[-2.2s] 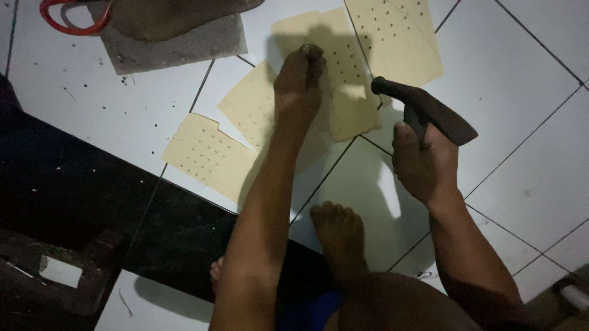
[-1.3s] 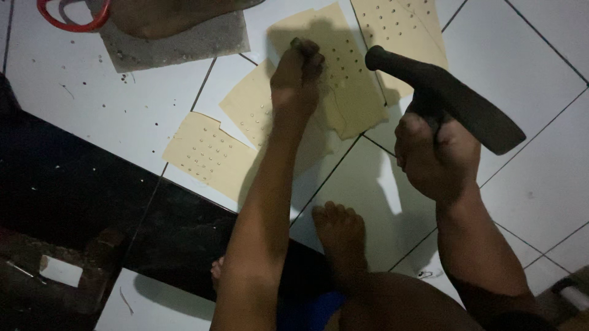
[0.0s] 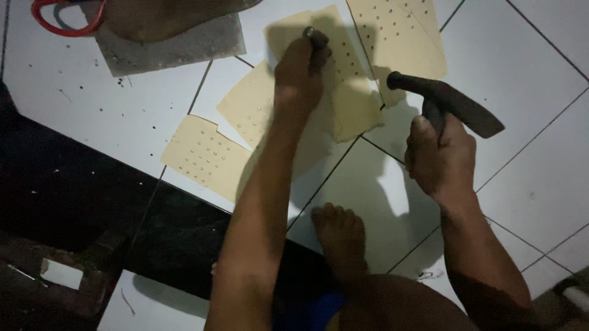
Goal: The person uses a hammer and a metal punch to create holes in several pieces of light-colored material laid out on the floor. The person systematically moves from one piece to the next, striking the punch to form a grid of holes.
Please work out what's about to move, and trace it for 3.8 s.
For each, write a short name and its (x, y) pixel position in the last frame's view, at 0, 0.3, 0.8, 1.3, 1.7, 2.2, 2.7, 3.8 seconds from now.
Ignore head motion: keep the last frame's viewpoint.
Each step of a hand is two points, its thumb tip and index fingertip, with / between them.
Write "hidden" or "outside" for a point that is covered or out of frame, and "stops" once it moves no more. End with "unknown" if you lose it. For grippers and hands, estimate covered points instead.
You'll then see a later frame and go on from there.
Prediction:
dark metal hammer: (444, 101) (461, 96) (541, 72) (533, 73) (417, 93) (456, 90) (376, 88) (477, 116)
metal hole punch: (312, 35) (326, 42) (310, 36) (332, 46) (315, 36) (322, 48) (335, 56) (338, 66)
left hand: (321, 48)/(318, 43) (327, 56)/(327, 42) (331, 54)/(326, 43) (329, 57)/(333, 45) (323, 52)/(325, 39) (331, 57)/(329, 50) (328, 68)/(335, 50) (334, 71)/(337, 61)
right hand: (421, 119)/(419, 119) (415, 114)/(407, 112) (499, 133)/(462, 115) (493, 141)/(460, 119) (390, 109)/(387, 84) (430, 107)/(419, 86) (368, 112)/(362, 91) (418, 117)/(424, 82)

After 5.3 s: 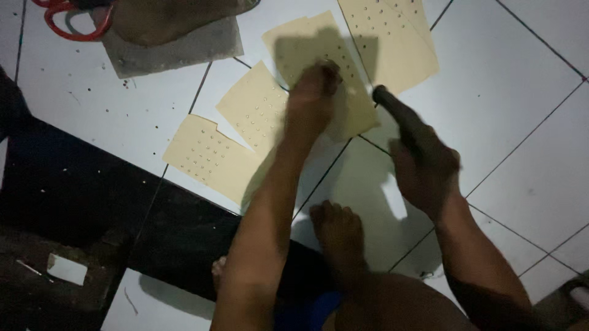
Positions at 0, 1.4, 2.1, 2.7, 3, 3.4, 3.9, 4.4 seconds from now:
dark metal hammer: (412, 129) (489, 109) (503, 117) (442, 177) (395, 142) (409, 137) (455, 95) (420, 97)
metal hole punch: (328, 67) (328, 38) (345, 51) (354, 47) (330, 67) (354, 48) (344, 56) (360, 56)
left hand: (331, 83)/(332, 74) (339, 54)/(335, 44) (341, 58)/(343, 47) (342, 57)/(346, 46) (328, 78)/(330, 63) (346, 62)/(349, 50) (349, 58)/(347, 54) (355, 70)/(359, 55)
right hand: (401, 145)/(390, 105) (425, 126)/(421, 121) (447, 132)/(436, 109) (423, 183)/(430, 162) (407, 175)/(414, 156) (398, 164)/(401, 140) (440, 121)/(448, 86) (406, 114)/(405, 81)

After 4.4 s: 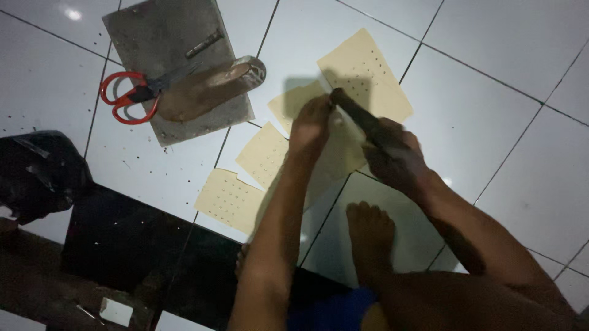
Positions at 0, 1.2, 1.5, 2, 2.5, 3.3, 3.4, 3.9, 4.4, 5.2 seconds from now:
dark metal hammer: (368, 124) (406, 120) (376, 125) (414, 119) (410, 114) (417, 119) (417, 120) (374, 146) (426, 124) (369, 102)
metal hole punch: (330, 100) (329, 107) (331, 108) (315, 107) (329, 109) (325, 107) (330, 111) (340, 119) (309, 64) (333, 79)
left hand: (328, 111)/(329, 100) (329, 109)/(330, 104) (329, 107)/(331, 101) (328, 111)/(329, 106) (331, 112)/(333, 107) (335, 116)/(334, 112) (337, 116)/(335, 113) (337, 123)/(342, 115) (318, 72)/(320, 65) (330, 85)/(335, 73)
right hand: (359, 137)/(356, 114) (387, 142)/(394, 154) (371, 138)/(357, 113) (400, 137)/(403, 145) (399, 138)/(399, 135) (403, 134)/(408, 118) (402, 134)/(398, 117) (371, 158)/(371, 147) (411, 140)/(401, 109) (369, 127)/(372, 110)

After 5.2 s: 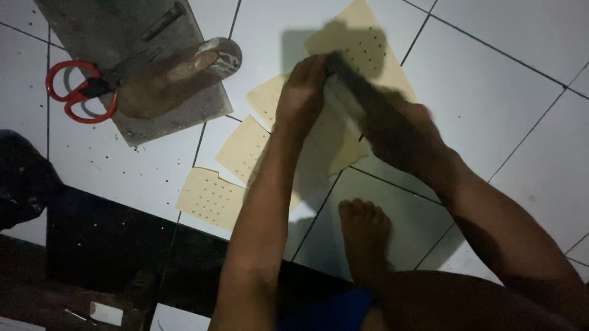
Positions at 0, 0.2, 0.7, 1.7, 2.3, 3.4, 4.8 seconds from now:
dark metal hammer: (366, 94) (408, 89) (433, 80) (445, 86) (440, 121) (432, 92) (436, 90)
metal hole punch: (326, 66) (310, 57) (309, 62) (313, 61) (330, 70) (319, 70) (313, 39)
left hand: (323, 74)/(327, 60) (316, 67)/(317, 60) (323, 73)/(321, 66) (329, 74)/(326, 70) (333, 75)/(330, 71) (332, 79)/(329, 75) (324, 51)/(323, 46)
right hand: (366, 122)/(369, 103) (386, 107)/(382, 102) (413, 104)/(411, 83) (422, 103)/(424, 109) (427, 120)/(413, 122) (411, 109)/(413, 113) (419, 105)/(400, 75)

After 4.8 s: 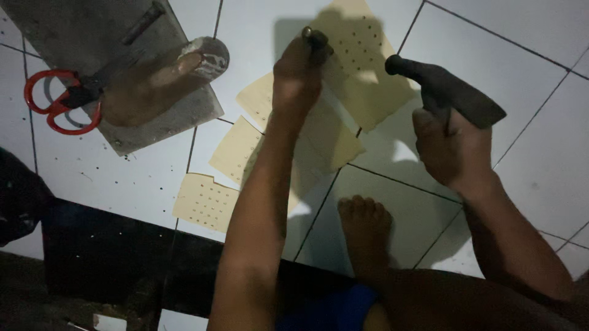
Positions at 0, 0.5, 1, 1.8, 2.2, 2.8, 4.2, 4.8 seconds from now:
dark metal hammer: (445, 88) (379, 84) (439, 75) (451, 67) (472, 65) (448, 66) (461, 90) (457, 93)
metal hole punch: (311, 35) (335, 54) (316, 43) (319, 46) (330, 49) (325, 46) (313, 28) (347, 86)
cream perforated piece of material: (363, 64) (363, 64) (363, 64) (363, 64) (363, 64) (363, 64) (363, 64) (380, 111)
left hand: (322, 47)/(322, 41) (332, 57)/(335, 46) (332, 56)/(328, 47) (332, 56)/(332, 50) (340, 60)/(337, 53) (338, 60)/(335, 54) (330, 40)/(330, 35) (360, 94)/(357, 91)
right hand: (427, 106)/(406, 74) (380, 116)/(373, 95) (412, 99)/(413, 104) (421, 95)/(422, 80) (433, 101)/(435, 123) (420, 98)/(421, 100) (435, 110)/(425, 100) (433, 110)/(427, 114)

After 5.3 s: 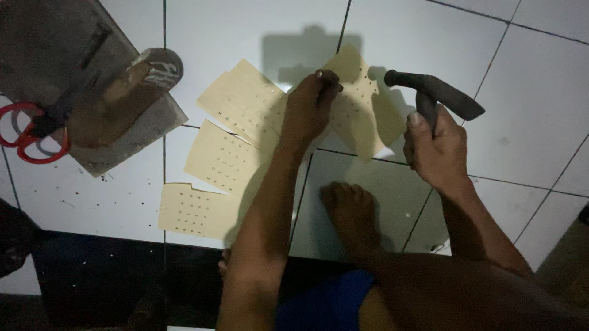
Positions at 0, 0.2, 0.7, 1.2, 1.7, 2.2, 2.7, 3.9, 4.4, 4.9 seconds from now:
dark metal hammer: (433, 93) (428, 93) (410, 122) (431, 107) (431, 97) (421, 108) (443, 106) (433, 118) (443, 109) (439, 126)
metal hole punch: (323, 76) (328, 80) (352, 87) (334, 82) (344, 83) (355, 86) (347, 90) (347, 93) (355, 101) (335, 82)
left hand: (335, 87)/(334, 81) (338, 90)/(336, 84) (344, 97)/(347, 85) (344, 92)/(342, 85) (345, 97)/(349, 93) (351, 95)/(354, 92) (349, 102)/(353, 98) (351, 103)/(350, 96) (351, 103)/(352, 101) (344, 91)/(345, 87)
right hand: (415, 114)/(414, 128) (408, 111)/(404, 108) (388, 138)/(382, 133) (411, 117)/(402, 89) (417, 120)/(406, 93) (405, 132)/(397, 108) (423, 125)/(420, 135) (418, 136)/(412, 111) (426, 131)/(419, 114) (420, 141)/(416, 137)

